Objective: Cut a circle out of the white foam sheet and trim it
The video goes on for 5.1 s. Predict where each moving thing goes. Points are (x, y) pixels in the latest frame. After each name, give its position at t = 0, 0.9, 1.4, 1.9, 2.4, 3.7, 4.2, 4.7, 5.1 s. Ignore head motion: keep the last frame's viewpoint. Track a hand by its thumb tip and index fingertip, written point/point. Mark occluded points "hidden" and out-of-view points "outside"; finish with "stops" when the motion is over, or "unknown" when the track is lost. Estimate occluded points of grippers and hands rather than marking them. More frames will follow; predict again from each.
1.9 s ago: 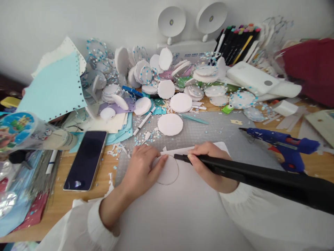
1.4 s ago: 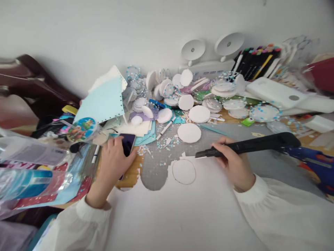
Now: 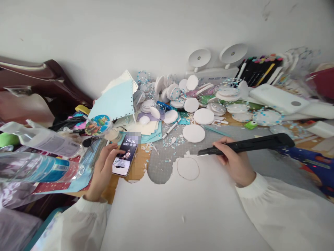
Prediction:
left hand: (114, 151)/(123, 151) (103, 154)/(112, 148) (107, 159)/(117, 153) (118, 152)/(123, 145) (112, 154)/(105, 167) (119, 151)/(111, 160) (137, 150)/(121, 139) (133, 149)/(120, 139) (133, 150)/(119, 140)

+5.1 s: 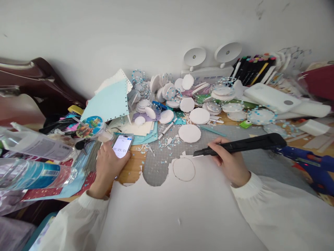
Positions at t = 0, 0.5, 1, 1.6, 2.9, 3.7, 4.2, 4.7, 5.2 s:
black utility knife: (240, 146) (248, 149) (311, 167) (232, 154) (221, 153) (225, 147) (219, 148) (221, 148) (222, 152)
white foam sheet: (175, 208) (175, 208) (198, 222) (186, 194) (185, 191) stops
left hand: (128, 152)/(113, 142) (155, 191)/(151, 170) (185, 173)/(180, 168) (183, 157)/(180, 157) stops
right hand: (209, 142)/(213, 149) (215, 142)/(219, 148) (257, 141)/(250, 143) (193, 140)/(198, 143) (186, 142)/(193, 148) (190, 139)/(196, 149) (186, 140)/(191, 148) (187, 141)/(191, 149) (187, 145)/(191, 149)

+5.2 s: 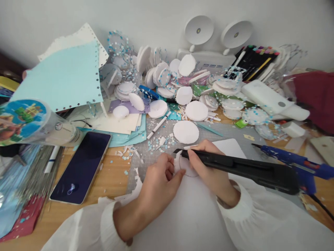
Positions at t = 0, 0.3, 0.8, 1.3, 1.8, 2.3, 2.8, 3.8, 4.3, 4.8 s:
black utility knife: (237, 166) (237, 167) (241, 170) (241, 172) (248, 186) (249, 193) (259, 195) (264, 188) (265, 182) (323, 148)
white foam sheet: (188, 213) (188, 213) (188, 213) (190, 213) (193, 212) (192, 212) (192, 214) (195, 214) (195, 215) (203, 212)
left hand: (182, 170)/(176, 167) (183, 170)/(176, 167) (183, 169)/(176, 167) (183, 172)/(172, 159) (173, 177)/(171, 166) (172, 177)/(170, 169) (171, 177)/(170, 171) stops
right hand: (189, 151)/(192, 157) (189, 152)/(191, 155) (191, 154)/(192, 157) (190, 155)/(192, 160) (191, 160)/(196, 165) (189, 165)/(193, 170) (193, 173)/(196, 177) (202, 178)/(203, 183) (209, 177)/(212, 185) (268, 151)/(270, 149)

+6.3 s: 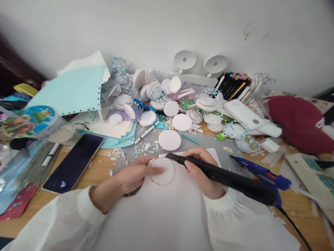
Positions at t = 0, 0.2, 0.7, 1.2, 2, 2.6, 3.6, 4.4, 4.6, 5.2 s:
black utility knife: (223, 176) (222, 177) (214, 173) (215, 170) (217, 167) (216, 160) (197, 163) (200, 166) (201, 166) (211, 166)
white foam sheet: (164, 208) (163, 202) (161, 204) (162, 205) (161, 206) (161, 207) (151, 212) stops
right hand: (186, 161)/(185, 157) (186, 161)/(185, 156) (179, 162)/(179, 155) unknown

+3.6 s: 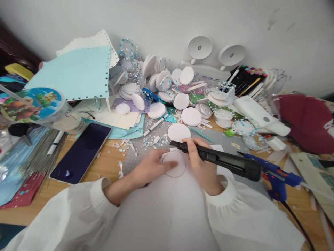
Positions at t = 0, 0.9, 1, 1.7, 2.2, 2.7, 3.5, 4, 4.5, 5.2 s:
black utility knife: (216, 158) (219, 160) (220, 160) (231, 161) (219, 168) (203, 168) (218, 163) (240, 178) (238, 175) (240, 155)
white foam sheet: (167, 204) (167, 205) (167, 205) (167, 205) (168, 204) (168, 205) (169, 203) (175, 192) (175, 192) (176, 196)
left hand: (179, 163)/(178, 163) (180, 163)/(178, 164) (180, 163)/(177, 164) (180, 163)/(178, 165) (179, 163)/(174, 165) (179, 163)/(178, 165) (179, 162)/(175, 164) (175, 148)/(174, 148) (179, 153)/(176, 146) (181, 153)/(167, 148)
right hand: (189, 141)/(183, 143) (191, 143)/(184, 146) (192, 142)/(185, 147) (201, 141)/(191, 145) (192, 149)/(192, 130) (177, 154)/(176, 135) (193, 143)/(194, 131) (203, 147)/(200, 134) (202, 146)/(199, 134) (206, 144)/(198, 143)

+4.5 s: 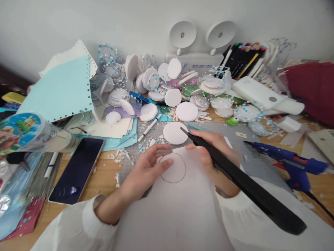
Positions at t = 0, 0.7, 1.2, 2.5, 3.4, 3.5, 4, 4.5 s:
black utility knife: (241, 179) (242, 152) (237, 153) (232, 154) (230, 153) (229, 153) (230, 152) (232, 164)
left hand: (173, 158)/(171, 149) (174, 159)/(161, 154) (173, 157)/(158, 157) stops
right hand: (195, 148)/(191, 134) (201, 144)/(193, 143) (196, 148)/(194, 144) (194, 149)/(193, 150) (191, 147)/(191, 153) (191, 147)/(192, 154) (194, 145)/(190, 154) (197, 148)/(192, 156)

